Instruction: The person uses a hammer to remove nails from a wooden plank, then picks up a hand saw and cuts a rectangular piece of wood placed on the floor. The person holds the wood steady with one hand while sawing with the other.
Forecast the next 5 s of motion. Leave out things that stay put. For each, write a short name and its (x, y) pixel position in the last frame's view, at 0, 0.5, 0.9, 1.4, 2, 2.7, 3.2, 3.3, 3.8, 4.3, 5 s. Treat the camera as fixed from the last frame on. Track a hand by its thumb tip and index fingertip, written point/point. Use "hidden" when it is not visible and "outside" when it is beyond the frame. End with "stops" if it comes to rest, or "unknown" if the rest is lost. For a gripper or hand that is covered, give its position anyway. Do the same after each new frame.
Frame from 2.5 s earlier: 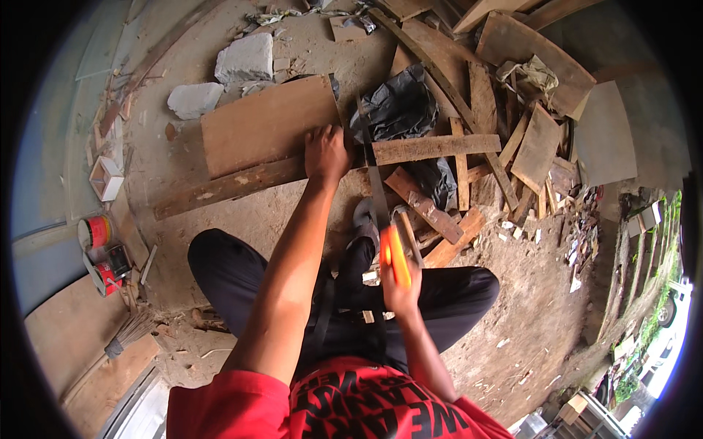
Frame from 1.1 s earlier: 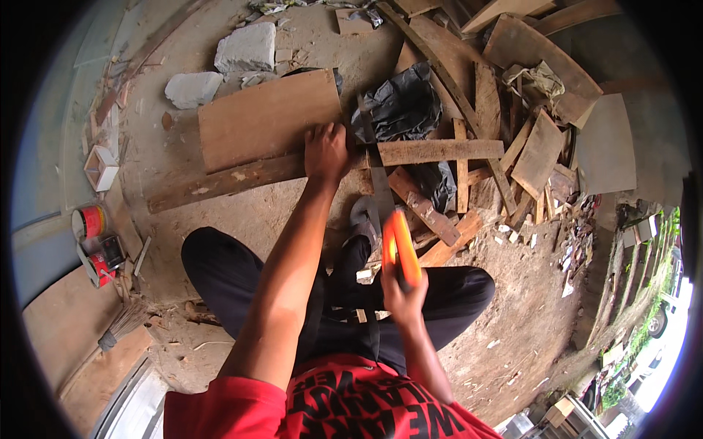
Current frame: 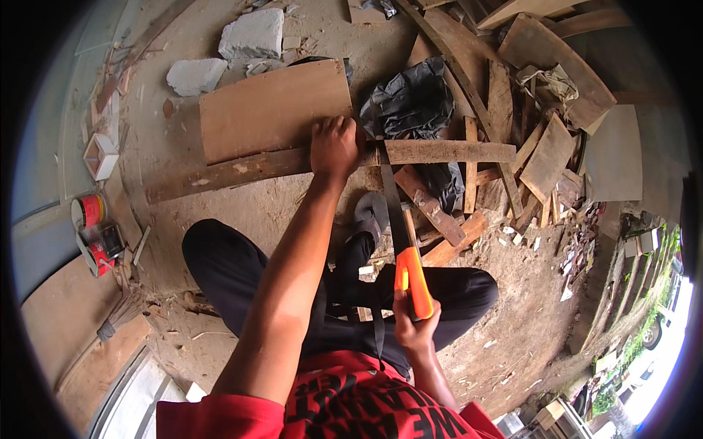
hand saw with orange handle: (400, 233) (405, 241) (394, 205) (397, 213) (404, 245) (386, 145) (387, 132) (391, 184) (388, 166) (393, 183) (406, 218)
right hand: (395, 282)/(395, 282) (403, 300)/(402, 298) (391, 261)/(390, 258) (394, 268)/(393, 258) (401, 301)/(400, 299) (388, 200)/(387, 203) (379, 177)/(386, 182) (387, 233)/(388, 233) (386, 209)/(385, 214) (393, 231)/(397, 234) (405, 264)/(403, 264)

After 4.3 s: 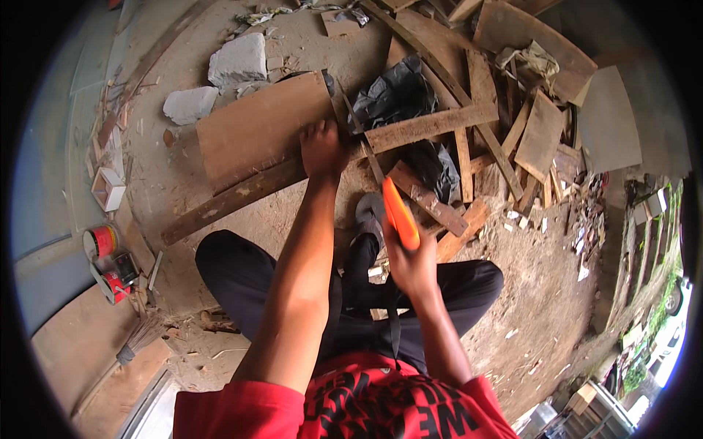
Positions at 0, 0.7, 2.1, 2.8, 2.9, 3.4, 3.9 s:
hand saw with orange handle: (381, 179) (400, 212) (385, 190) (381, 272) (381, 275) (385, 270) (388, 282)
long wooden plank: (330, 155) (332, 158) (319, 143) (322, 211) (322, 214) (330, 215) (335, 225)
wooden stool with plywood top: (266, 130) (266, 130) (270, 121) (259, 199) stops
left hand: (346, 138)/(334, 132) (349, 136)/(338, 129) (257, 163)/(273, 162) (260, 230)/(270, 225) (268, 236)/(281, 235) (340, 192)/(333, 192) (341, 197)/(335, 199)
right hand: (387, 225)/(392, 228) (403, 257)/(402, 257) (374, 225)/(380, 229) (375, 305)/(379, 310) (373, 308)/(378, 313) (384, 298)/(387, 297) (391, 314)/(399, 324)

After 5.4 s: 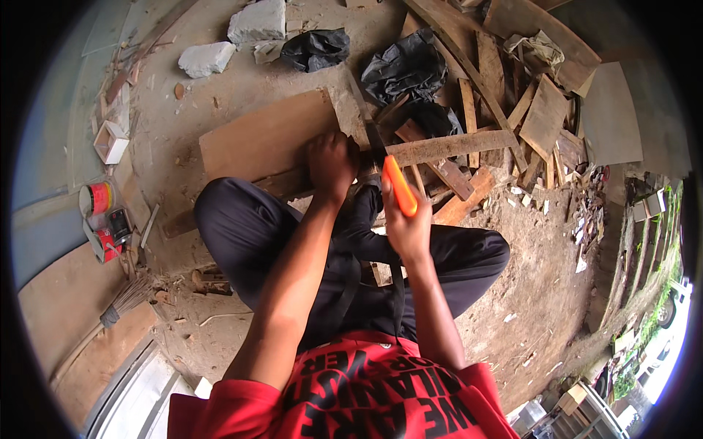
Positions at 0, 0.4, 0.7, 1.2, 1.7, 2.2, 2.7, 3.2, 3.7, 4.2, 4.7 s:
hand saw with orange handle: (384, 156) (383, 150) (382, 138) (388, 153) (389, 159) (374, 122) (401, 217) (402, 213) (400, 216) (402, 223) (407, 247)
left hand: (348, 143)/(343, 145) (354, 140)/(346, 141) (352, 138)/(345, 138) (362, 139)/(346, 140) (354, 139)/(347, 141) (348, 117)/(332, 100) (347, 119)/(323, 96) stops
right hand: (385, 191)/(392, 208) (385, 191)/(390, 204) (380, 194)/(389, 183) (395, 212)/(403, 198) (395, 210)/(403, 210) (370, 160)/(376, 178) (403, 260)/(404, 268) (404, 259)/(402, 265) (400, 255)/(400, 262) (407, 264)/(405, 264) (411, 289)/(409, 291)

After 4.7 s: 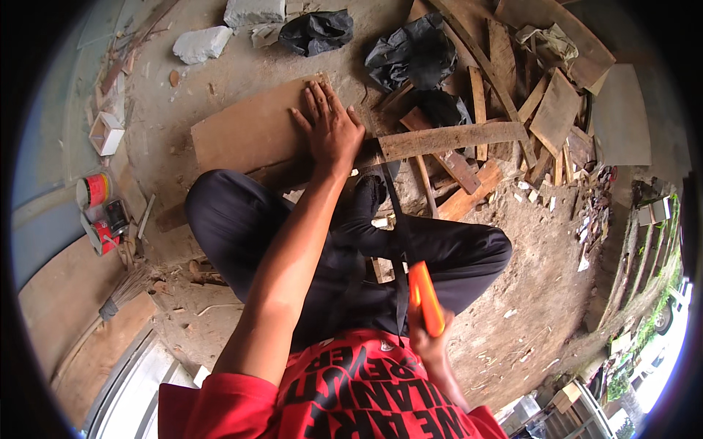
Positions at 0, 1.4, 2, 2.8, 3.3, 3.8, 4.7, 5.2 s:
hand saw with orange handle: (410, 250) (378, 157) (457, 192) (456, 191) (452, 187) (425, 190) (392, 182) (397, 199)
long wooden plank: (343, 157) (363, 135) (347, 147) (347, 147) (347, 142) (326, 154) (299, 184) (339, 167)
left hand: (345, 111)/(323, 83) (332, 94)/(321, 75) (345, 85)/(345, 88) (350, 102)/(344, 100) (362, 139)/(359, 109) (375, 142)/(360, 120) (355, 171)/(333, 142) (363, 159)/(352, 136)
right hand: (411, 294)/(409, 296) (376, 202)/(380, 201) (430, 232)/(427, 236) (430, 227)/(426, 229) (427, 224)/(428, 226) (411, 249)/(409, 252) (391, 244)/(390, 244) (402, 239)/(402, 240)

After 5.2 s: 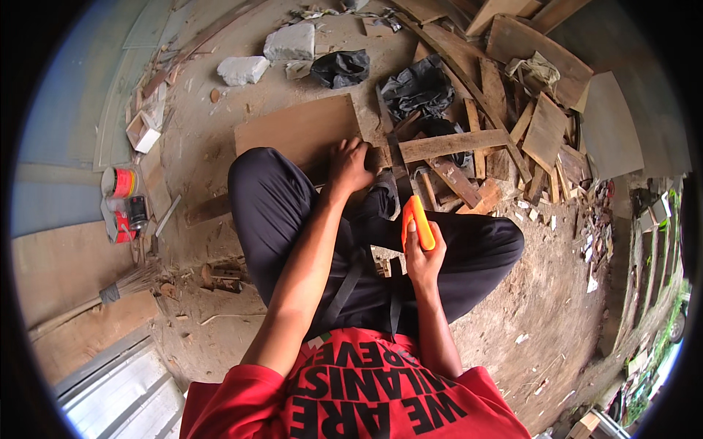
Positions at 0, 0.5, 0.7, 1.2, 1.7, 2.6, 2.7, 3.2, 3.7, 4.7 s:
hand saw with orange handle: (405, 189) (401, 193) (407, 224) (397, 189) (393, 164) (384, 166) (387, 178) (397, 184) (397, 156) (397, 154)
long wooden plank: (357, 165) (358, 160) (357, 162) (350, 161) (353, 159) (352, 146) (355, 155) (359, 158) (360, 159) (354, 158)
left hand: (376, 169)/(367, 149) (355, 127)/(348, 112) (359, 131)/(344, 112) (360, 136)/(344, 112) (365, 132)/(345, 107) (349, 124)/(344, 107) (352, 129)/(347, 112) (357, 130)/(352, 110) (364, 135)/(350, 110) (367, 128)/(353, 107)
right hand: (411, 223)/(411, 228) (404, 225)/(408, 230) (412, 267)/(419, 273) (405, 222)/(411, 227) (398, 197)/(401, 199) (381, 200)/(389, 210) (381, 213)/(388, 223) (393, 226)/(395, 233) (397, 197)/(403, 191) (400, 189)/(402, 193)

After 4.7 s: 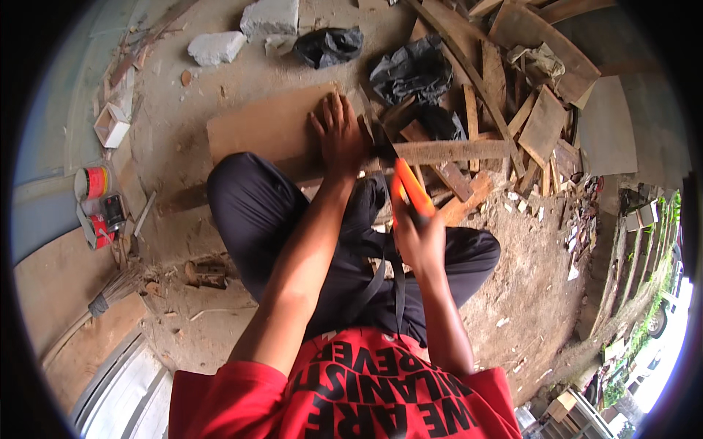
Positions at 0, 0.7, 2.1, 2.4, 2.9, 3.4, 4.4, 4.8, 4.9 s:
hand saw with orange handle: (395, 159) (406, 227) (404, 230) (388, 138) (378, 151) (404, 182) (391, 155) (415, 239) (392, 158)
left hand: (358, 117)/(343, 93) (356, 119)/(341, 97) (347, 112)/(339, 90) (352, 117)/(338, 91) (351, 121)/(335, 94) (362, 133)/(348, 105) stops
right hand: (397, 201)/(398, 202) (405, 270)/(402, 277) (405, 283)/(408, 291) (396, 178)/(398, 192) (376, 196)/(380, 193) (400, 229)/(399, 227) (389, 195)/(393, 204) (419, 282)/(417, 287) (395, 197)/(396, 201)

